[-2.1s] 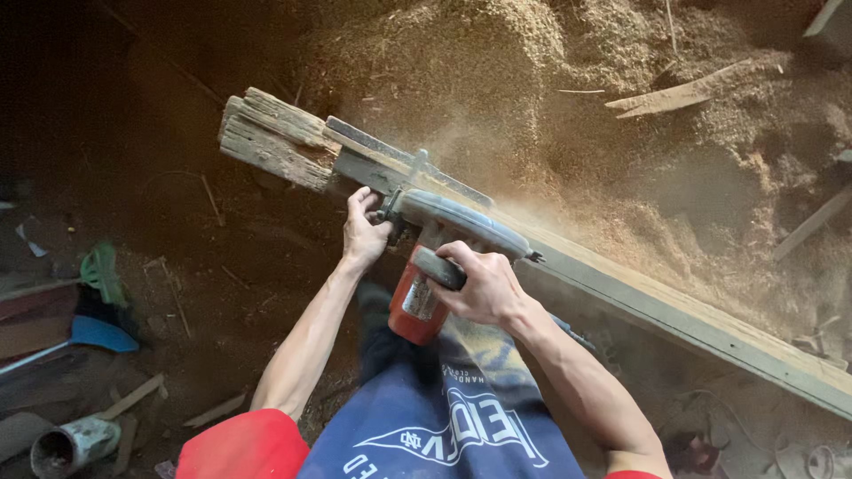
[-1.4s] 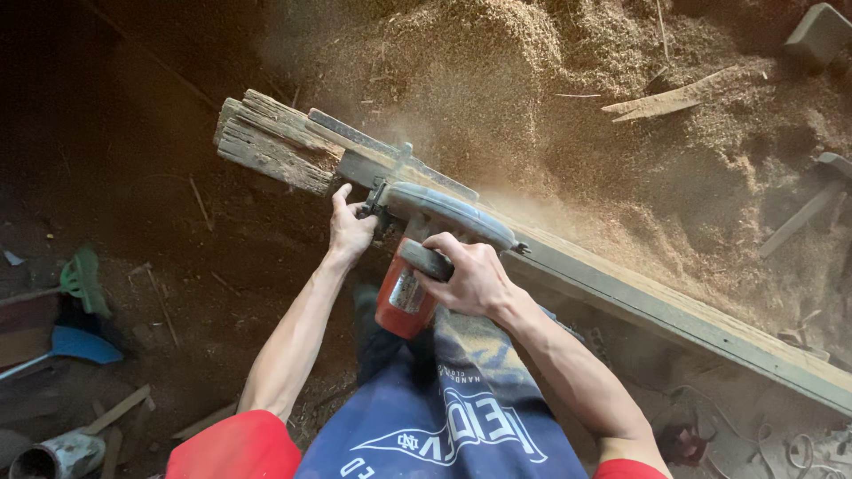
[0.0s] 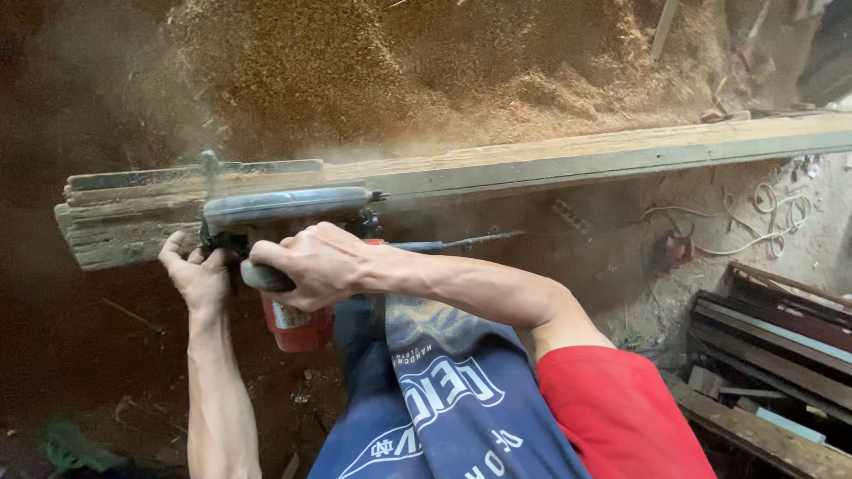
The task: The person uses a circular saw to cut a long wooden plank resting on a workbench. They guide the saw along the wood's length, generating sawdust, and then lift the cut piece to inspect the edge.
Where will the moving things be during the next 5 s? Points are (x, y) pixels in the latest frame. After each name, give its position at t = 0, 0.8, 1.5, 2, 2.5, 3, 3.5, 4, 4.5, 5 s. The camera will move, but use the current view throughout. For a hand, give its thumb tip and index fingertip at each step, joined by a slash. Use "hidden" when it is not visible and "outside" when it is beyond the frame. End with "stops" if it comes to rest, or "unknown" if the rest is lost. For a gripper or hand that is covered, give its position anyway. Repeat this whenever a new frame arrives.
red and grey circular saw with edge guide: (282, 239) (246, 243) (198, 238) (295, 248) (587, 334) (738, 313) outside outside outside outside
left hand: (224, 248)/(180, 231) (192, 246)/(144, 238) (137, 238)/(90, 231) (242, 229)/(194, 217) (517, 289)/(492, 266) (673, 270)/(663, 242) (832, 191)/(820, 170) outside outside outside
right hand: (270, 293)/(258, 261) (227, 301)/(213, 267) (150, 310)/(154, 256) (346, 360)/(348, 317) (642, 417)/(638, 385) (785, 368)/(790, 347) outside outside outside outside

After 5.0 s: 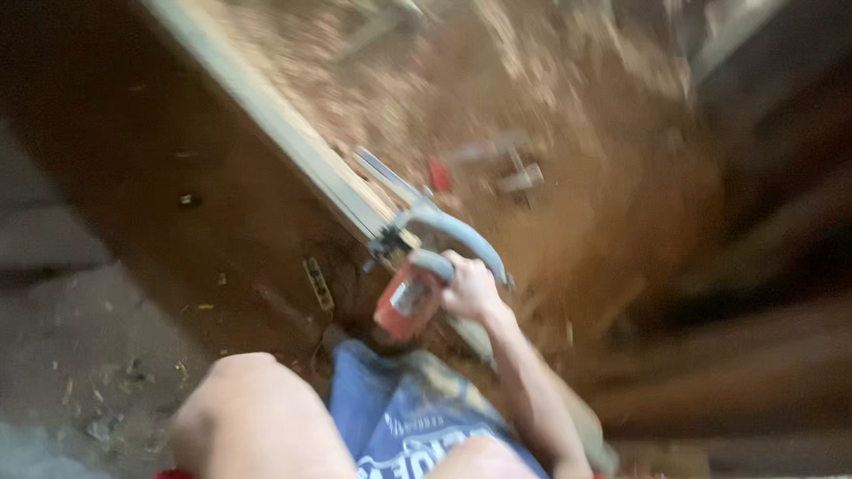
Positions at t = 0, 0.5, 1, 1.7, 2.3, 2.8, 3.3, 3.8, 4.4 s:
red and grey circular saw with edge guide: (429, 258) (440, 269) (437, 287) (442, 294) (444, 300) (436, 299) (434, 302) (435, 298) (443, 300)
left hand: (413, 443)/(445, 425) (439, 320)/(431, 313) (462, 300)/(461, 305) (462, 309)/(461, 316) (464, 321)/(466, 334) (463, 326)/(465, 337) (463, 327)/(461, 337) (465, 327)/(464, 340) (452, 342)/(427, 348)
right hand: (430, 282)/(438, 270) (428, 311)/(431, 284) (505, 324)/(494, 328) (499, 332)/(491, 339) (493, 346)/(497, 338) (487, 341)/(483, 339) (483, 339)/(475, 337) (481, 345)/(480, 337) (437, 345)/(434, 318)

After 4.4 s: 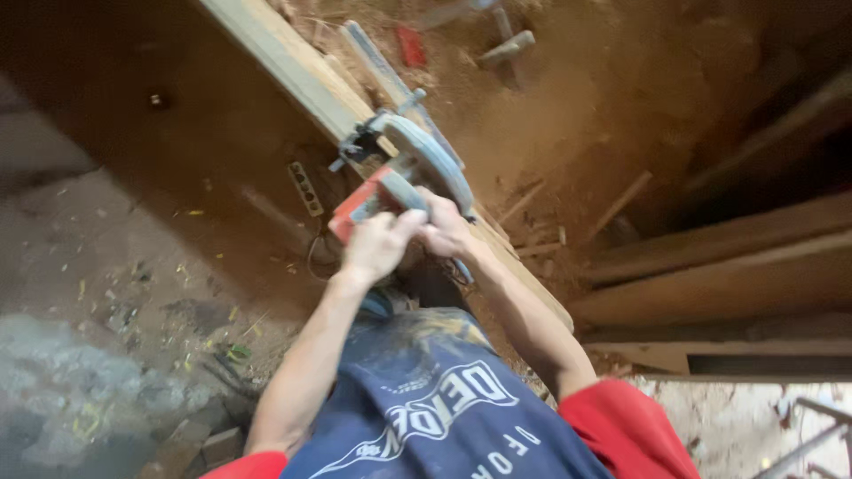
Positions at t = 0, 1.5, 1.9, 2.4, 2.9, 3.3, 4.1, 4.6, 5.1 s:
red and grey circular saw with edge guide: (402, 176) (605, 430) (602, 426) (584, 410) (577, 402) (569, 392) (542, 372) (525, 354) (510, 341)
left hand: (415, 218)/(399, 231) (552, 387)/(528, 345) (558, 387)/(536, 342) (533, 370)/(530, 337) (525, 361)/(523, 325) (518, 353)/(506, 314) (492, 332)/(478, 297) (477, 317)/(463, 281) (462, 304)/(460, 271)
right hand: (404, 225)/(398, 197) outside/(620, 464) outside/(614, 460) (608, 475)/(600, 449) (599, 460)/(589, 435) (588, 452)/(583, 429) (566, 432)/(561, 408) (552, 416)/(545, 388) (533, 404)/(531, 379)

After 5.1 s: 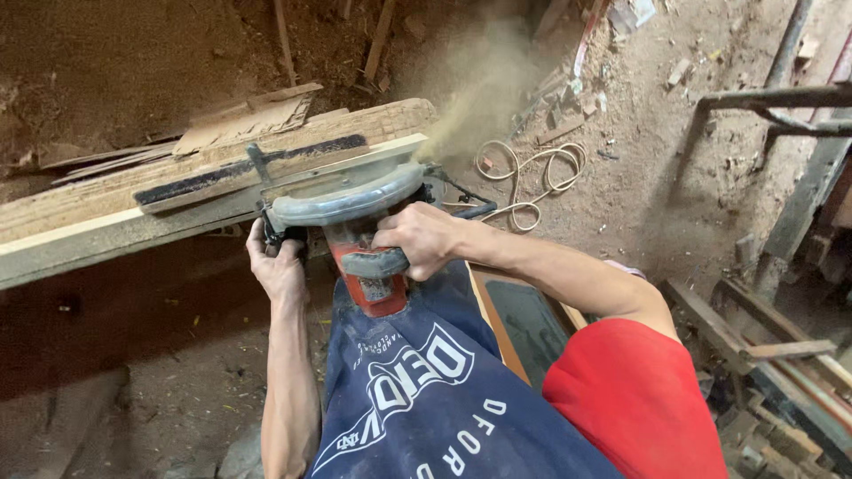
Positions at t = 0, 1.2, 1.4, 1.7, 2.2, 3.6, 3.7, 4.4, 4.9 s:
red and grey circular saw with edge guide: (354, 224) (310, 240) (303, 241) (295, 245) (273, 249) (206, 269) (204, 269) (175, 277) (160, 280)
left hand: (295, 240)/(261, 217) (255, 254)/(210, 238) (248, 255)/(201, 238) (240, 256)/(196, 238) (220, 262)/(158, 246) (161, 279)/(92, 268) (159, 281)/(87, 270) (137, 285)/(83, 270) (119, 289)/(59, 276)
right hand: (409, 265)/(382, 251) (361, 279)/(328, 266) (351, 281)/(320, 268) (339, 284)/(308, 271) (321, 288)/(286, 276) (256, 303)/(217, 296) (248, 306)/(213, 299) (210, 322)/(180, 311) (194, 326)/(161, 313)

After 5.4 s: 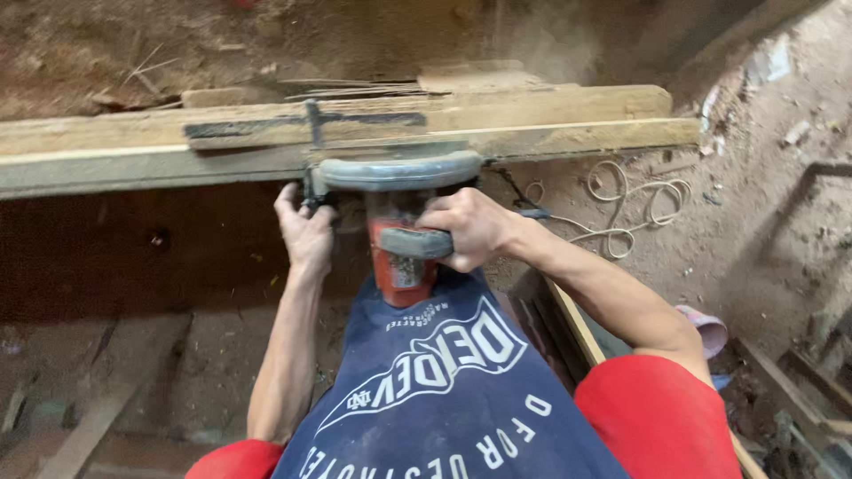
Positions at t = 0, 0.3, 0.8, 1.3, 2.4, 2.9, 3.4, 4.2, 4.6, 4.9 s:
red and grey circular saw with edge guide: (399, 205) (380, 212) (350, 210) (309, 217) (223, 227) (197, 227) (177, 225) (131, 232) (108, 235) (89, 237)
left hand: (330, 210)/(295, 185) (313, 213)/(274, 186) (289, 215)/(246, 190) (256, 217)/(208, 196) (185, 222)/(133, 198) (163, 223)/(113, 200) (139, 226)/(83, 203) (95, 230)/(78, 208) (73, 235)/(46, 211) (54, 236)/(24, 211)
right hand: (446, 252)/(422, 234) (423, 256)/(403, 236) (391, 258)/(366, 239) (342, 264)/(321, 249) (250, 279)/(229, 257) (217, 278)/(192, 260) (198, 277)/(176, 261) (148, 281)/(117, 264) (126, 286)/(94, 266) (104, 291)/(69, 270)

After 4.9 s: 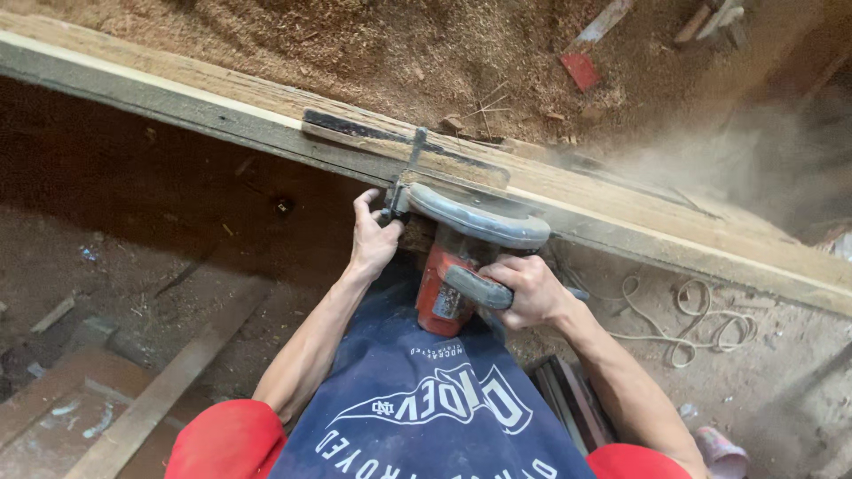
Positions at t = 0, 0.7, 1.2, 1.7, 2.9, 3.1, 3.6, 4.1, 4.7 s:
red and grey circular saw with edge guide: (463, 243) (426, 234) (398, 227) (370, 220) (306, 202) (294, 200) (266, 191) (250, 188) (224, 178)
left hand: (398, 222)/(373, 190) (358, 214)/(330, 179) (337, 207)/(322, 177) (312, 201)/(276, 164) (253, 182)/(226, 147) (243, 179)/(205, 142) (221, 172)/(182, 135) (206, 167)/(165, 130) (183, 161)/(156, 126)
right hand: (496, 302)/(480, 276) (457, 296)/(440, 267) (420, 285)/(407, 259) (393, 277)/(379, 252) (332, 259)/(306, 230) (313, 256)/(292, 228) (269, 249)/(256, 224) (254, 242)/(244, 217) (216, 231)/(205, 207)

